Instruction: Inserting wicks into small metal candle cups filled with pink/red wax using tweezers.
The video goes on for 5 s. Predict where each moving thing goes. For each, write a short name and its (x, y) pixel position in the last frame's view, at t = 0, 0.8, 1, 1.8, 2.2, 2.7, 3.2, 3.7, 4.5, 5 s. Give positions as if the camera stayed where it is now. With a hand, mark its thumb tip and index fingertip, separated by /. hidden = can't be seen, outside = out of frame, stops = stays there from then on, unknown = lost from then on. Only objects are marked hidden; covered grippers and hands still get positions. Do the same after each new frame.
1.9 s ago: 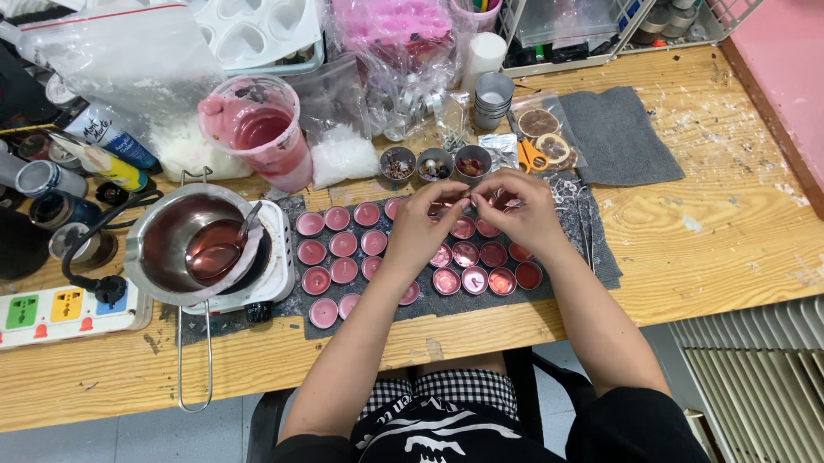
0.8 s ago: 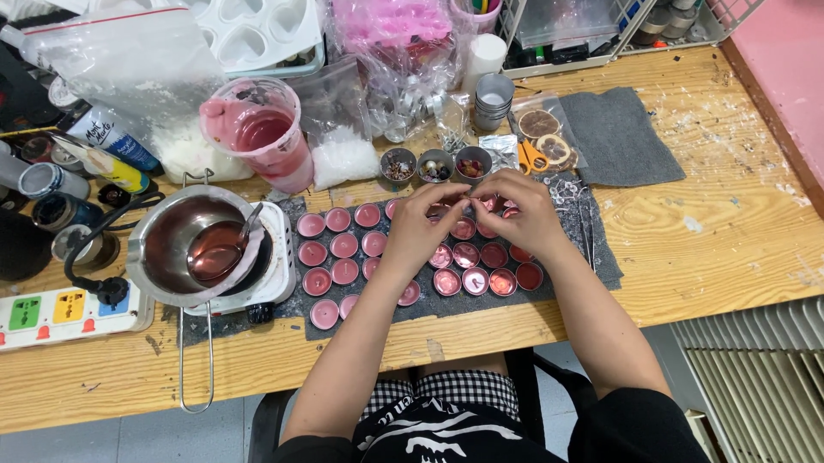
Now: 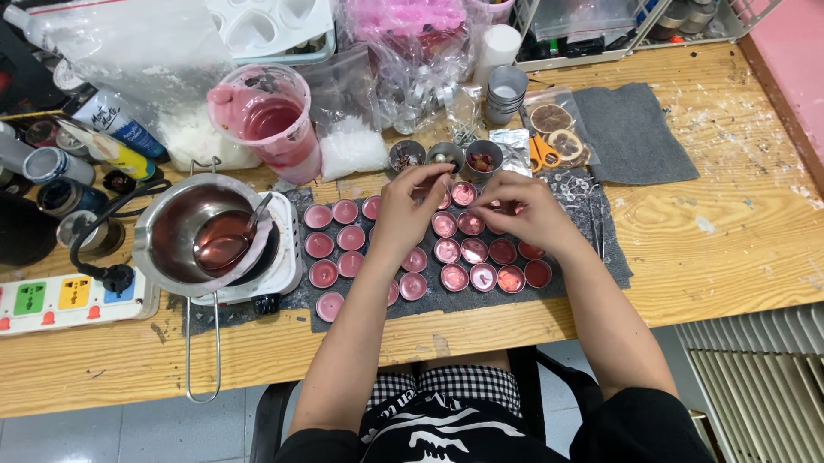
small dried red flower petal: (451, 176) (452, 171) (449, 168) (473, 188) (475, 186) (473, 189) (467, 189) (468, 187) (476, 181) (473, 182)
left hand: (447, 181)/(451, 168) (447, 179)/(451, 165) (446, 180)/(447, 163) (466, 198)/(468, 176) (466, 192)/(470, 175) (463, 189)/(465, 172) stops
right hand: (478, 215)/(473, 205) (463, 225)/(453, 213) (474, 207)/(471, 196) (486, 196)/(479, 182) (488, 195)/(485, 178) (484, 199)/(483, 186) (473, 200)/(472, 186) (476, 199)/(476, 186) (479, 196)/(483, 176) (481, 194)/(486, 179)

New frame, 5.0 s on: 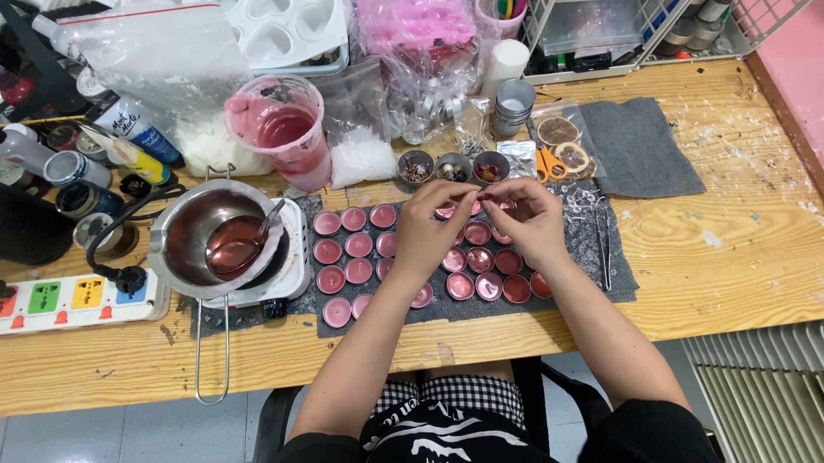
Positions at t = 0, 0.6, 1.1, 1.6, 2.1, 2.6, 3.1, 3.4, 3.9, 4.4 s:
small dried red flower petal: (480, 194) (486, 188) (478, 191) (478, 191) (475, 195) (481, 205) (491, 211) (490, 212) (479, 204) (492, 205)
left hand: (476, 198)/(474, 189) (469, 195)/(479, 188) (464, 192)/(479, 185) (471, 198)/(478, 186) (469, 198)/(477, 189) (475, 209)/(483, 197) (486, 223)/(493, 207) (485, 223)/(493, 207) (480, 213)/(480, 187) (484, 215)/(479, 181)
right hand: (488, 206)/(493, 191) (490, 200)/(493, 185) (483, 201)/(484, 186) (483, 202)/(484, 190) (491, 202)/(492, 197) (513, 234)/(514, 225) (514, 232)/(513, 221) (515, 233)/(513, 221) (508, 207)/(505, 188) (498, 213)/(495, 196)

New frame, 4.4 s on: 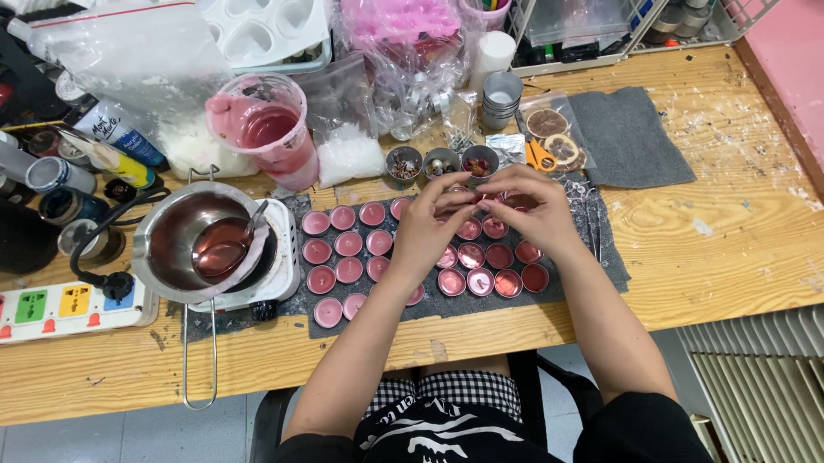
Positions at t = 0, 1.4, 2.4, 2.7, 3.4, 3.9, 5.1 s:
left hand: (472, 208)/(467, 175) (467, 200)/(473, 185) (468, 201)/(472, 186) (468, 203)/(473, 185) (470, 208)/(474, 190) (473, 209)/(471, 192) (465, 213)/(466, 197)
right hand: (486, 206)/(482, 189) (480, 201)/(480, 190) (479, 203)/(480, 190) (479, 206)/(479, 191) (484, 202)/(482, 193) (483, 203)/(483, 192) (483, 218)/(481, 208)

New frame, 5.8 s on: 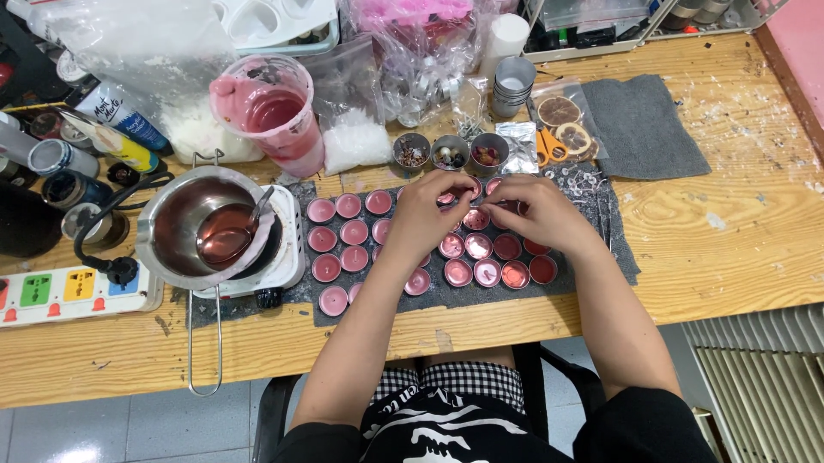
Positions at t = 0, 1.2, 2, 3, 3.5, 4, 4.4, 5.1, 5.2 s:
small dried red flower petal: (474, 194) (465, 181) (482, 190) (525, 238) (524, 237) (524, 237) (526, 234) (533, 237) (533, 234)
left hand: (470, 197)/(474, 182) (460, 188)/(460, 175) (481, 192)/(483, 179) (519, 235)/(519, 231) (519, 235)/(524, 228) (517, 236)/(523, 229) (517, 233)/(520, 224) (516, 241)/(521, 230) (520, 240)/(522, 230)
right hand: (488, 215)/(487, 205) (483, 191)/(477, 180) (489, 197)/(489, 186) (537, 248)/(532, 236) (534, 245)/(528, 232) (533, 248)/(534, 235) (533, 250)/(536, 243) (543, 246)/(547, 235) (542, 247)/(547, 235)

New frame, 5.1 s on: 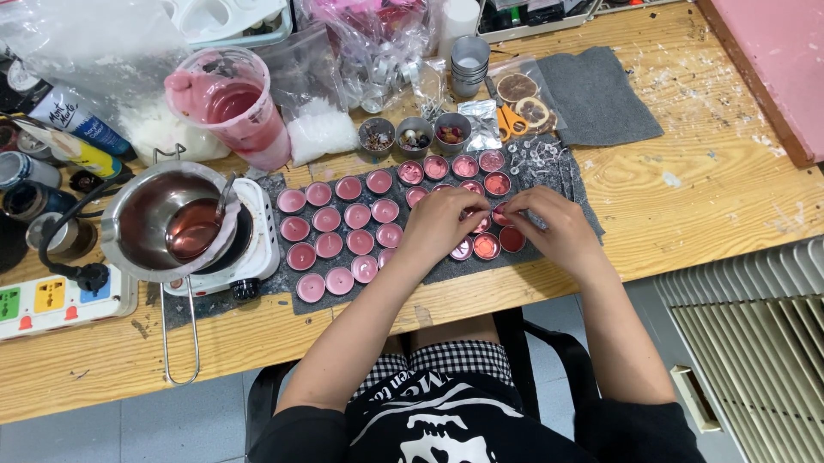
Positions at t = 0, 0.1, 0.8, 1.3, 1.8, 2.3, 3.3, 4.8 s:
small dried red flower petal: (496, 212) (496, 209) (501, 204) (516, 208) (514, 206) (514, 201) stops
left hand: (480, 218)/(485, 207) (484, 216)/(485, 206) (496, 211)/(497, 205) (511, 205)/(507, 202) (514, 202)/(508, 200) (510, 202)/(514, 194) (512, 214)/(512, 200) (511, 200)/(508, 196)
right hand: (505, 220)/(507, 208) (505, 220)/(507, 208) (509, 212)/(510, 199) (526, 214)/(523, 205) (526, 213)/(523, 202) (520, 208)/(523, 198) (522, 211)/(521, 197) (523, 202)/(520, 198)

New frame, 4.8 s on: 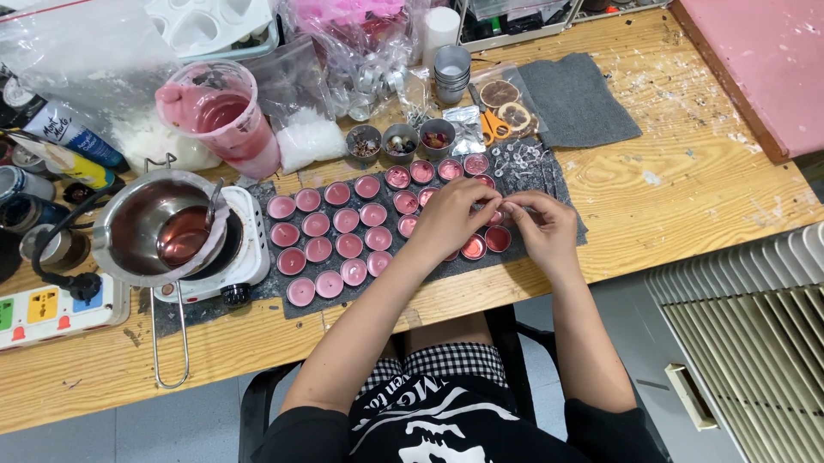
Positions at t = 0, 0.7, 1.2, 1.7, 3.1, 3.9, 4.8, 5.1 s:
small dried red flower petal: (501, 202) (485, 193) (477, 194) (446, 201) (340, 264) (344, 263) (361, 244) (367, 224)
left hand: (496, 203)/(494, 199) (484, 200)/(480, 193) (475, 198)/(474, 191) (445, 208)/(444, 200) (332, 273)/(328, 257) (342, 270)/(339, 255) (357, 254)/(355, 239) (356, 231)/(355, 215)
right hand: (509, 205)/(505, 201) (506, 215)/(505, 206) (497, 213)/(500, 205) (511, 203)/(512, 192) (354, 269)/(347, 258) (384, 265)/(379, 257) (374, 251)/(367, 233) (378, 228)/(373, 218)

